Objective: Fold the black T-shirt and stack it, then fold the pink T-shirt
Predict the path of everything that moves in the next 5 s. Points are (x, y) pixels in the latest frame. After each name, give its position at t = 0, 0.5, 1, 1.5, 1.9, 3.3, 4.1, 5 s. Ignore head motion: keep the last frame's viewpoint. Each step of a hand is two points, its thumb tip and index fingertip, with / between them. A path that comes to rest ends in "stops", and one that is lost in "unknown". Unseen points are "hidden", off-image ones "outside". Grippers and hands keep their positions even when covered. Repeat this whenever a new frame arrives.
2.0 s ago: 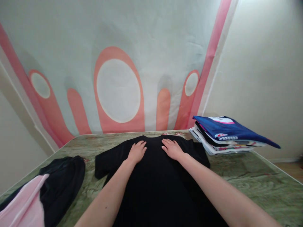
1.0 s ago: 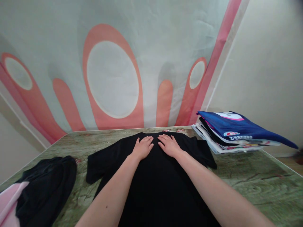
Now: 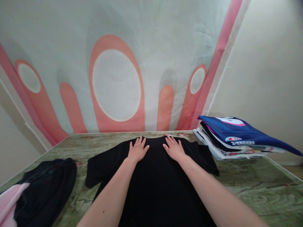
left hand: (148, 146)/(146, 139) (147, 145)/(143, 138) (145, 145)/(141, 138) (149, 147)/(149, 141) (150, 148)/(151, 142) (149, 147)/(149, 141) stops

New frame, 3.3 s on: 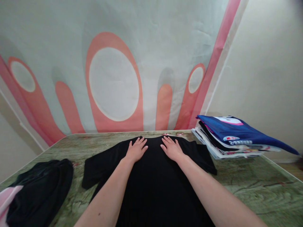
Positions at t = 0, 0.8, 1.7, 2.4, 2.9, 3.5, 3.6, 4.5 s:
left hand: (147, 146)/(148, 140) (147, 146)/(146, 140) (146, 146)/(146, 140) (147, 146)/(146, 139) (146, 144)/(144, 137) (146, 144)/(140, 137) (146, 144)/(140, 137) (138, 164)/(138, 153)
right hand: (162, 145)/(162, 139) (162, 145)/(163, 139) (162, 145)/(163, 139) (162, 145)/(163, 139) (160, 144)/(161, 137) (160, 144)/(163, 138) (160, 144)/(162, 138) (177, 164)/(175, 153)

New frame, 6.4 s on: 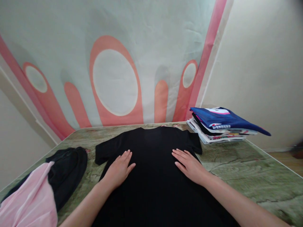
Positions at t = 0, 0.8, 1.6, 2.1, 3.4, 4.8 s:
left hand: (134, 164)/(133, 153) (135, 164)/(137, 155) (134, 162)/(135, 156) (133, 162)/(135, 155) (128, 150)/(128, 160) (132, 159)/(135, 159)

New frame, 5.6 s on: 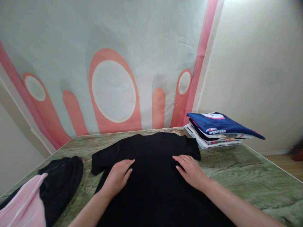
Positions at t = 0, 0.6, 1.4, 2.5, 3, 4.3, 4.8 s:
left hand: (131, 169)/(136, 160) (130, 169)/(135, 164) (130, 167)/(132, 160) (157, 158)/(163, 158) (196, 140)/(195, 139) (169, 133)/(168, 131) (160, 130)/(158, 131)
right hand: (180, 166)/(173, 159) (181, 164)/(175, 161) (182, 163)/(177, 161) (200, 154)/(198, 153) (209, 151)/(205, 151) (196, 176)/(194, 173) (196, 183)/(191, 179)

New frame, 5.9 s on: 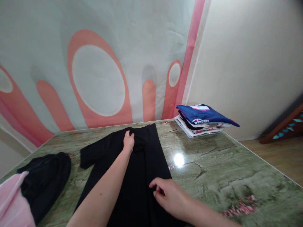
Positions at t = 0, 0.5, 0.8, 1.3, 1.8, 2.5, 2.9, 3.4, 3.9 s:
left hand: (133, 133)/(132, 129) (136, 136)/(131, 129) (134, 136)/(136, 130) (138, 139)/(135, 129) unknown
right hand: (157, 194)/(150, 189) (159, 220)/(143, 217) (159, 218)/(151, 224) (159, 212)/(154, 224) (157, 206)/(150, 210) (156, 224)/(156, 223) (156, 138)/(151, 135) (152, 131)/(150, 127) (155, 133)/(151, 130)

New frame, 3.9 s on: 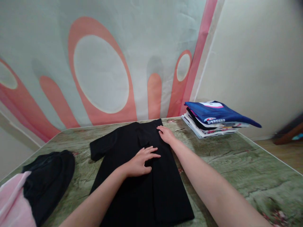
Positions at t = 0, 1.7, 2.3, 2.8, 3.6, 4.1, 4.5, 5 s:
left hand: (149, 169)/(162, 158) outside/(170, 222) (168, 222)/(179, 198) (171, 222)/(179, 199) (166, 160)/(173, 159) (165, 130)/(165, 125) stops
right hand: (161, 131)/(157, 128) (192, 220)/(191, 218) (172, 162)/(165, 158) (158, 129)/(157, 127) (163, 143)/(159, 137) (166, 144)/(161, 140) (188, 218)/(174, 193) (164, 216)/(149, 200)

